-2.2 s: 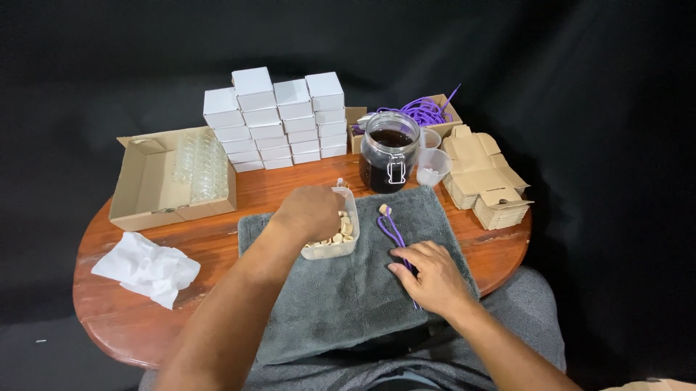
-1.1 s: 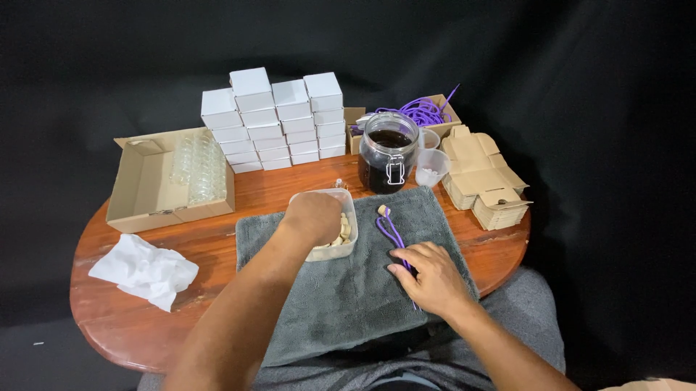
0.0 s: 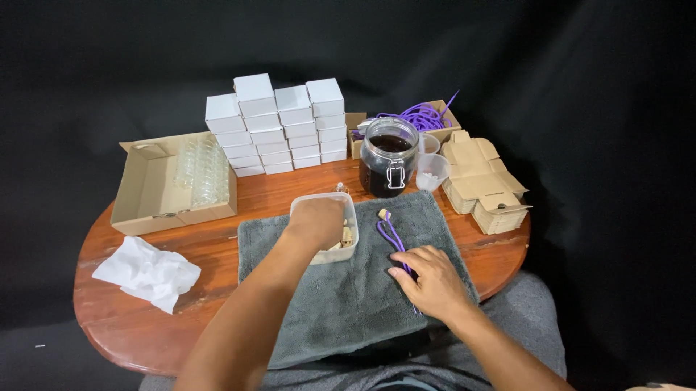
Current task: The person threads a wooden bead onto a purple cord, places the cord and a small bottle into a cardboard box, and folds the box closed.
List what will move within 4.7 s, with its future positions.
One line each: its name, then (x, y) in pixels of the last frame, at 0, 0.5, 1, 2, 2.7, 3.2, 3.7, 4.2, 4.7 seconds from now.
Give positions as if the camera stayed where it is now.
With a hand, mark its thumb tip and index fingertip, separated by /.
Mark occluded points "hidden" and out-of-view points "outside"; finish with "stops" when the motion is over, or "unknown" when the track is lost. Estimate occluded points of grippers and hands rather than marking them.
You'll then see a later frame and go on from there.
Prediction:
clear plastic tub of wooden beads: (336, 232) (323, 229) (283, 200) (283, 197) (293, 206) stops
left hand: (334, 224)/(332, 226) (298, 239)/(301, 238) (261, 206)/(254, 211) (253, 196)/(257, 196) (347, 259)/(354, 254) (404, 248)/(408, 248) (407, 255)/(407, 255) (392, 241)/(397, 243) (397, 240)/(399, 239)
right hand: (394, 271)/(392, 258) (392, 272)/(389, 260) (396, 267)/(393, 258) (405, 269)/(393, 258) (404, 258)/(402, 256) (405, 260)/(403, 260) (400, 232)/(392, 228) (409, 238)/(404, 234) (405, 249)/(401, 250)

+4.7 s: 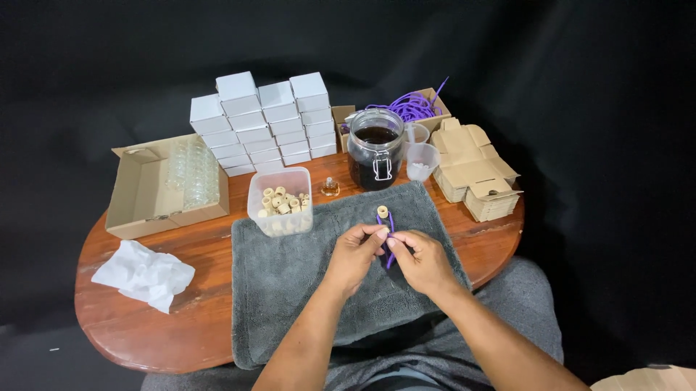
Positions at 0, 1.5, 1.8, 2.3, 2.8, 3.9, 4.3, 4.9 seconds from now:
right hand: (392, 240)/(388, 242) (393, 245)/(385, 232) (391, 245)/(383, 233) (392, 248)/(384, 236) (391, 249)/(386, 240) (393, 245)/(391, 235) (392, 248)/(389, 240) (392, 258)/(387, 253)

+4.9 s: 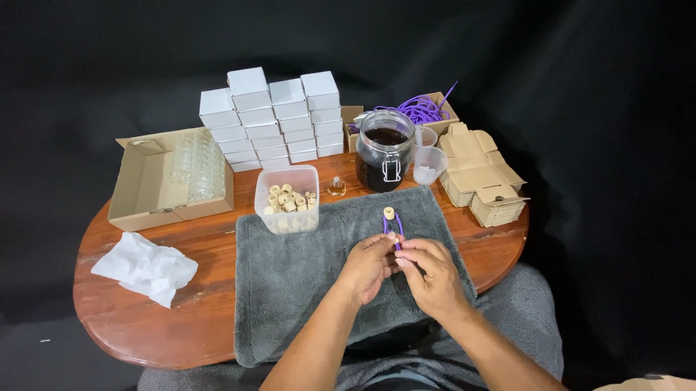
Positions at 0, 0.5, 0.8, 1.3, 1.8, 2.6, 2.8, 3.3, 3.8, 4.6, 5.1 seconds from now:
purple cord with wooden cap: (394, 231) (394, 233) (395, 236) (397, 243) (398, 247) (400, 251) (400, 253) (402, 263) (404, 268) (403, 272) (405, 275)
right hand: (401, 259)/(396, 254) (402, 269)/(397, 262) (402, 274)/(399, 267) (404, 283)/(401, 275) (406, 293)/(401, 284) (411, 304)/(406, 296) (411, 307)/(407, 301) (414, 321)/(409, 313) (417, 333)/(411, 325) (418, 347)/(413, 340) (421, 349)/(416, 342)

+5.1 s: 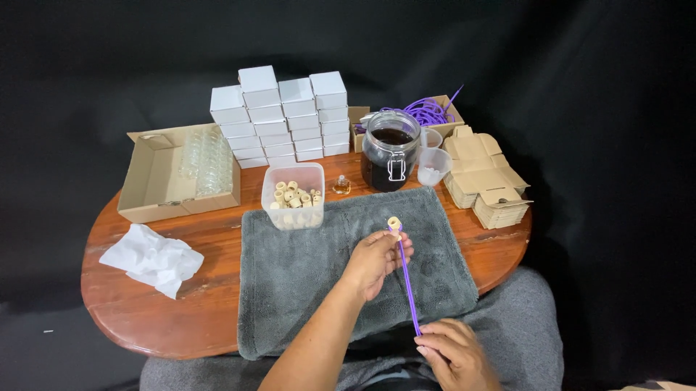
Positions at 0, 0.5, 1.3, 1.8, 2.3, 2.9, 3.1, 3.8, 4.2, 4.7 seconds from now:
purple cord with wooden cap: (407, 274) (413, 271) (415, 280) (426, 285) (422, 260) (422, 255) (429, 256) (430, 255) (430, 256) (437, 270)
small glass bottle: (341, 186) (341, 186) (341, 186) (341, 186) (341, 186) (341, 186) (341, 186) (349, 188) (371, 205) (384, 233)
small wooden bead: (398, 237) (410, 248) (401, 246) (406, 243) (399, 244) (404, 240) (414, 235) (413, 237) (416, 234) (429, 227)
left hand: (394, 235)/(406, 237) (405, 244)/(417, 249) (393, 235)/(399, 236) (390, 235)/(391, 237) (388, 239)/(387, 239) (397, 239)/(388, 229) (384, 213)/(369, 201) (352, 188)/(346, 189) (370, 195)/(361, 205) (384, 218)/(385, 221)
right hand: (421, 348)/(416, 341) (415, 256)/(409, 233) (405, 246)/(397, 235) (407, 248)/(400, 237) (400, 248)/(394, 239) (398, 246)/(390, 231) (406, 241)/(400, 229) (406, 241)/(401, 230) (409, 240)/(404, 228) (421, 230)/(418, 218)

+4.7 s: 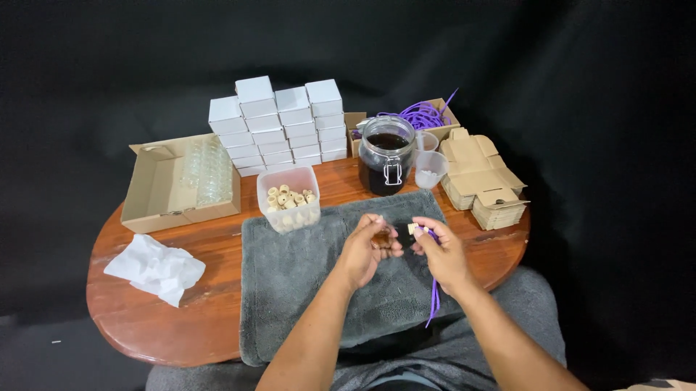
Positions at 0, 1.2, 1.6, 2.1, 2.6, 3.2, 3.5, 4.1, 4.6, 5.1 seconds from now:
purple cord with wooden cap: (435, 272) (429, 251) (428, 249) (424, 243) (418, 244) (428, 243) (429, 244) (432, 241) (430, 238) (431, 235)
small glass bottle: (382, 236) (381, 238) (382, 239) (380, 235) (382, 236) (393, 236) stops
small wooden bead: (426, 229) (410, 215) (407, 213) (401, 207) (390, 215) (404, 211) (408, 214) stops
left hand: (381, 221)/(383, 224) (381, 221)/(391, 236) (382, 222)/(392, 238) (373, 215)/(387, 228) (363, 209)/(386, 215) (389, 234)/(393, 211) (411, 243)/(398, 215) (407, 243)/(404, 233) (408, 247)/(393, 236) (407, 240)/(404, 227)
right hand: (419, 232)/(415, 220) (402, 219)/(398, 209) (398, 216)/(394, 205) (394, 212)/(387, 202) (384, 221)/(374, 213) (398, 219)/(391, 208) (401, 221)/(394, 212) (407, 227)/(400, 217) (402, 227)/(395, 218) (406, 222)/(399, 213)

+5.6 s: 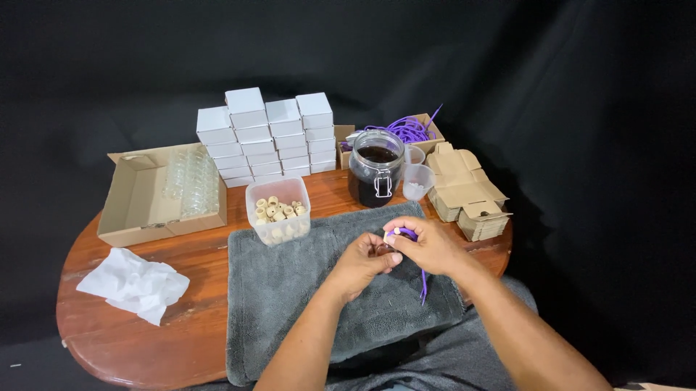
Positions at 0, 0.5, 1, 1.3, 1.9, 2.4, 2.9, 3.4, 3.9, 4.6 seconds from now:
purple cord with wooden cap: (419, 248) (416, 247) (418, 245) (419, 246) (417, 249) (416, 246) (416, 246) (418, 245) (385, 213) (380, 211)
small glass bottle: (385, 250) (384, 253) (384, 247) (388, 249) (386, 251) (382, 246) (383, 247) (382, 243) (340, 208) (342, 206)
small wooden bead: (397, 230) (395, 229) (398, 227) (399, 228) (397, 232) (394, 227) (396, 229) (397, 228) (353, 197) (351, 193)
left hand: (400, 258)/(388, 248) (380, 240)/(381, 243) (393, 249)/(392, 237) (400, 255)/(394, 243) (399, 258)/(389, 248) (393, 252)/(386, 242) (394, 253)/(386, 242) (395, 251)/(384, 238) (355, 211)/(344, 203) (342, 209)/(335, 199)
right hand: (391, 240)/(384, 230) (390, 237)/(381, 228) (391, 234)/(384, 225) (394, 236)/(386, 227) (392, 238)/(384, 229) (391, 242)/(384, 219) (389, 238)/(382, 223) (390, 237)/(383, 219) (407, 232)/(401, 217) (406, 237)/(403, 224)

